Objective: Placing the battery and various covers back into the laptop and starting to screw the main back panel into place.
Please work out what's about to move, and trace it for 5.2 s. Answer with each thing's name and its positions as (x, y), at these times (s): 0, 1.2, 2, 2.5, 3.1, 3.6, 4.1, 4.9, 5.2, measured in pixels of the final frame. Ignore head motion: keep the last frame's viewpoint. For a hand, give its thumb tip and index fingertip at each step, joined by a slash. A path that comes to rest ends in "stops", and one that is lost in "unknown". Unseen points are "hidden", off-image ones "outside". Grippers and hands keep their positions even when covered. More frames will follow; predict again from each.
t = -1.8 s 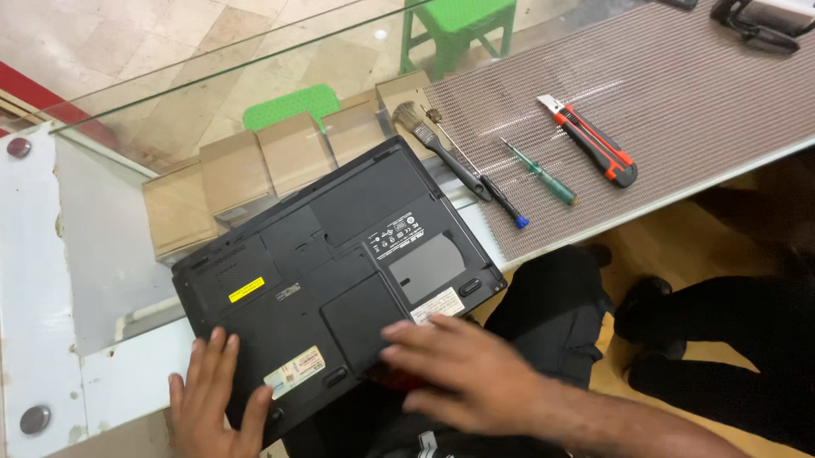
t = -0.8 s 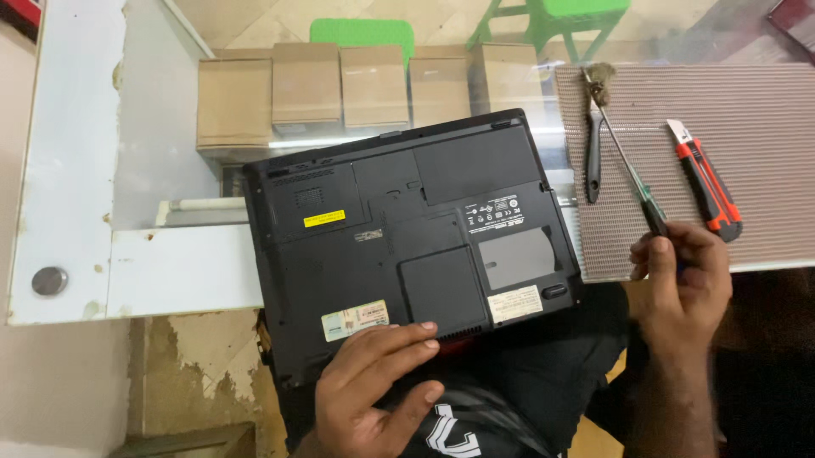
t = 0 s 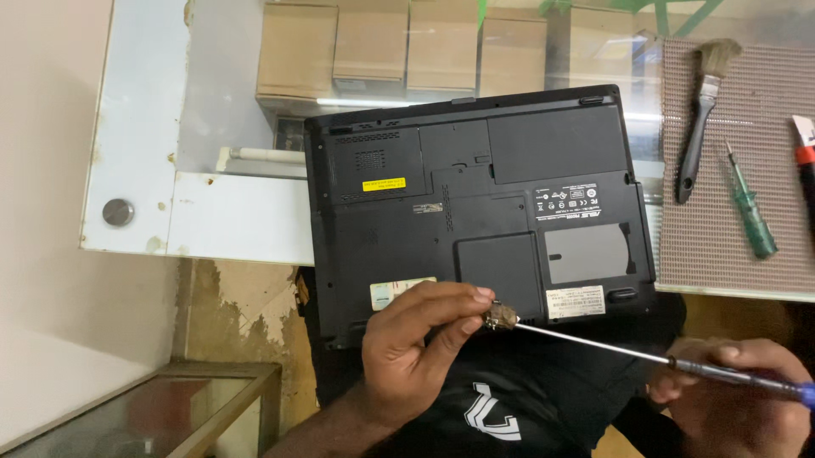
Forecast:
long screwdriver with black and blue handle and a magnet holding screws: (656, 359) (621, 372) (602, 344) (594, 332) (555, 147) (530, 123) (495, 132) (438, 184) (454, 154)
left hand: (476, 320)/(485, 306) (457, 317)/(469, 315) (421, 290)/(443, 295) (434, 293)/(440, 285) (372, 205)/(376, 192) (386, 203)/(386, 197) (387, 204)/(390, 194) (391, 208)/(391, 199) (390, 206)/(388, 201)
right hand: (752, 384)/(728, 359) (712, 393)/(668, 390) (744, 402)/(708, 366) (672, 381)/(666, 352) (615, 118)/(604, 116) (556, 82)/(547, 140) (545, 101)/(522, 111) (422, 203)/(446, 192) (433, 155)/(453, 153)

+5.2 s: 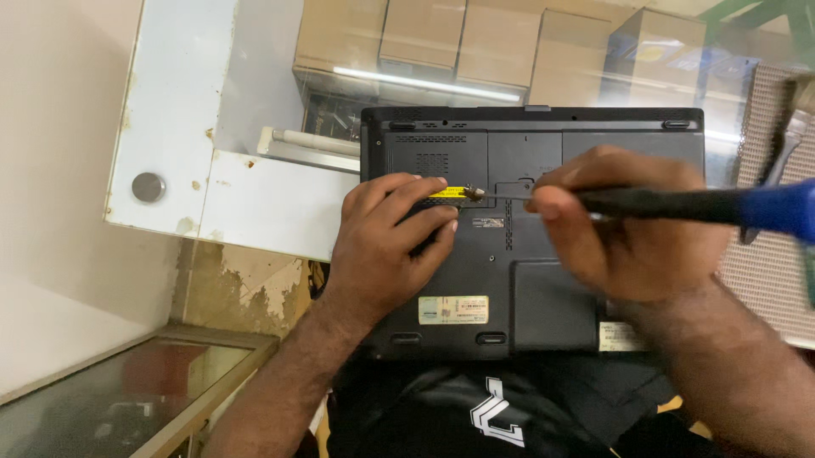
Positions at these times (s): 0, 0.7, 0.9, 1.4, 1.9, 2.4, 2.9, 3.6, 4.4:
long screwdriver with black and blue handle and a magnet holding screws: (579, 201) (637, 157) (632, 163) (646, 163) (673, 161) (701, 179) (691, 197) (643, 189) (592, 197)
left hand: (451, 222)/(450, 217) (459, 219)/(461, 208) (460, 215)/(456, 208) (454, 213)/(468, 199) (461, 212)/(464, 208) (463, 217)/(469, 209) (461, 213)/(473, 208) (452, 223)/(454, 209) (455, 222)/(457, 213)
right hand: (540, 191)/(554, 187) (671, 122)/(668, 121) (660, 129)/(655, 128) (677, 128)/(665, 130) (716, 123)/(692, 121) (768, 148)/(747, 136) (725, 181)/(735, 161) (677, 161)/(678, 149) (573, 186)/(584, 180)

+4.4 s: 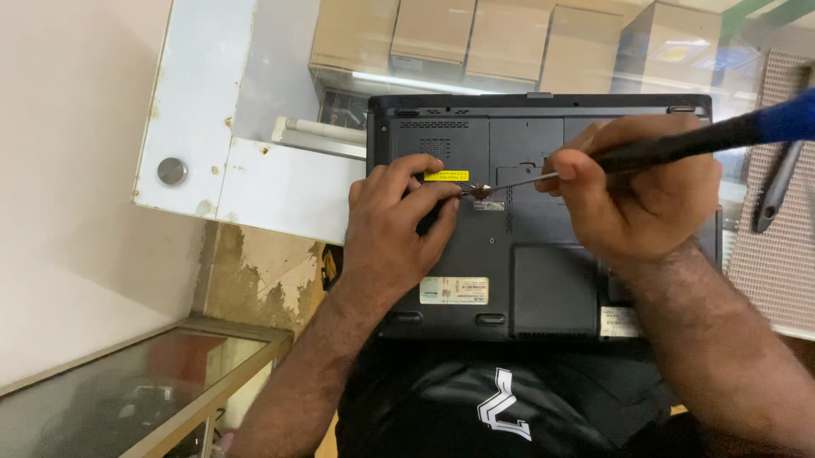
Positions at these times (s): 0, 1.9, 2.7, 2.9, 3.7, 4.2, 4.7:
long screwdriver with black and blue handle and a magnet holding screws: (579, 167) (538, 169) (530, 165) (536, 152) (530, 157) (526, 145) (512, 145)
left hand: (454, 203)/(456, 193) (490, 203)/(496, 184) (486, 199)/(496, 185) (486, 191)/(500, 170) (486, 190)/(499, 170) (486, 190)/(500, 173) (481, 186)/(497, 179)
right hand: (559, 155)/(573, 152) (584, 80)/(735, 141) (542, 150)/(646, 167) (573, 159)/(564, 124) (529, 150)/(586, 116) (506, 128)/(602, 128) (514, 176)/(537, 82)

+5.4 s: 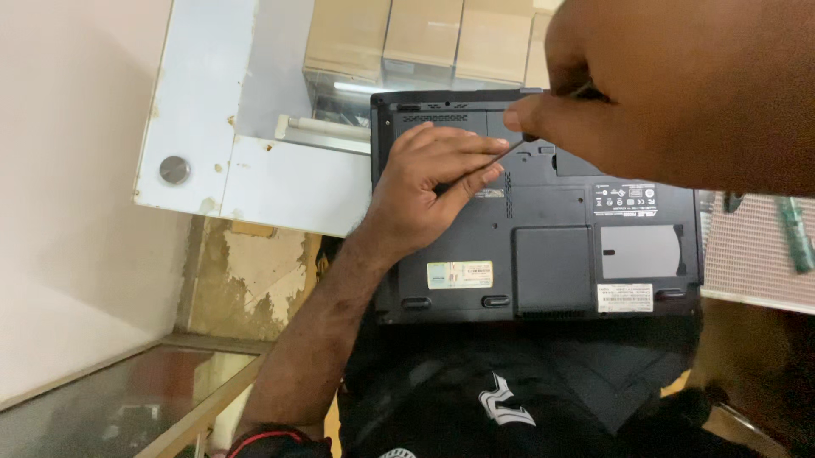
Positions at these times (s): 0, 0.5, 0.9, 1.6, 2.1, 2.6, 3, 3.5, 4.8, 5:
long screwdriver with black and blue handle and a magnet holding screws: (525, 139) (532, 137) (538, 125) (524, 132) (540, 127) (545, 132) (524, 163) (550, 146) (545, 133) (555, 152)
left hand: (493, 174)/(505, 155) (491, 174)/(501, 169) (493, 175)/(503, 169) (493, 171)/(499, 171) (493, 175)/(506, 165) (495, 177)/(509, 165) (495, 184)/(510, 161) (489, 179)/(502, 164) stops
right hand: (505, 114)/(633, 129) (532, 139)/(636, 103) (556, 128)/(596, 77) (499, 116)/(631, 108) (536, 101)/(614, 102) (547, 122)/(618, 114) (608, 109)/(614, 122) (602, 179)/(546, 116) (566, 154)/(543, 101) (577, 106)/(624, 110)

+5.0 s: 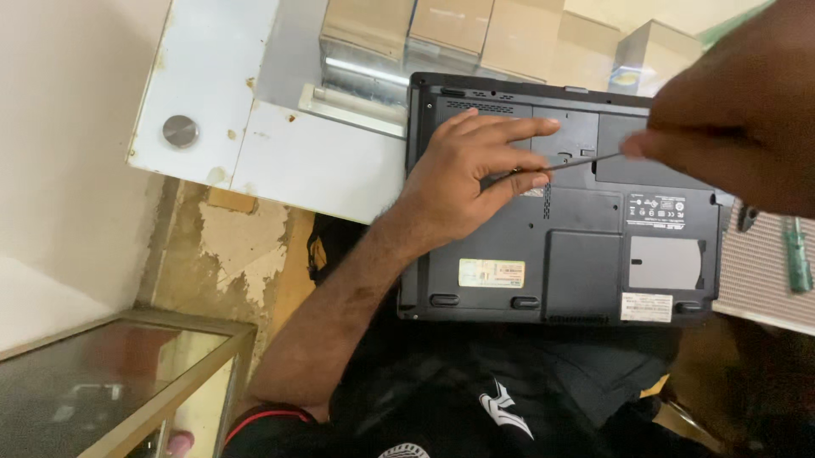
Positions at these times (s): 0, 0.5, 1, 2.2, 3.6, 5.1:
long screwdriver with black and blue handle and a magnet holding screws: (611, 155) (623, 138) (615, 143) (624, 149) (625, 142) (704, 192)
left hand: (540, 175)/(550, 164) (538, 172)/(549, 162) (538, 176)/(550, 168) (543, 177)/(556, 168) (544, 173)/(554, 163) (552, 246)/(568, 197)
right hand: (643, 111)/(693, 121) (635, 108)/(706, 130) (626, 154)/(650, 136) (648, 143)/(659, 157) (640, 140)/(691, 151) (726, 217)/(705, 193)

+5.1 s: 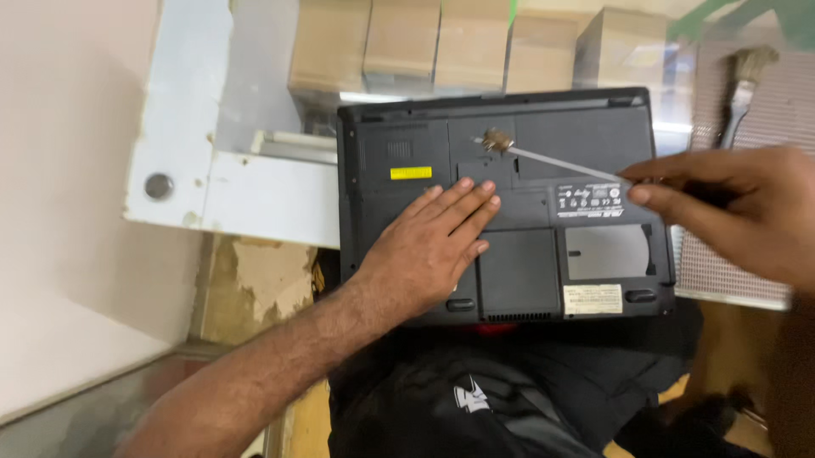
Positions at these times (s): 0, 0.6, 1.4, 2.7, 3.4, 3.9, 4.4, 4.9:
long screwdriver with black and blue handle and a magnet holding screws: (614, 178) (558, 220) (560, 213) (550, 356) (547, 328) (530, 341) (531, 337) (527, 330)
left hand: (486, 250)/(496, 201) (500, 252)/(492, 181) (514, 274)/(491, 190) (449, 310)/(447, 294) (440, 274)/(438, 272) (381, 266)/(388, 264) (400, 267)/(406, 263) (406, 264)/(412, 259)
right hand: (635, 201)/(619, 179) (568, 246)/(562, 219) (575, 244)/(567, 219) (559, 382)/(556, 356) (557, 359)/(551, 323) (541, 366)/(525, 332) (541, 358)/(530, 331) (536, 352)/(528, 326)

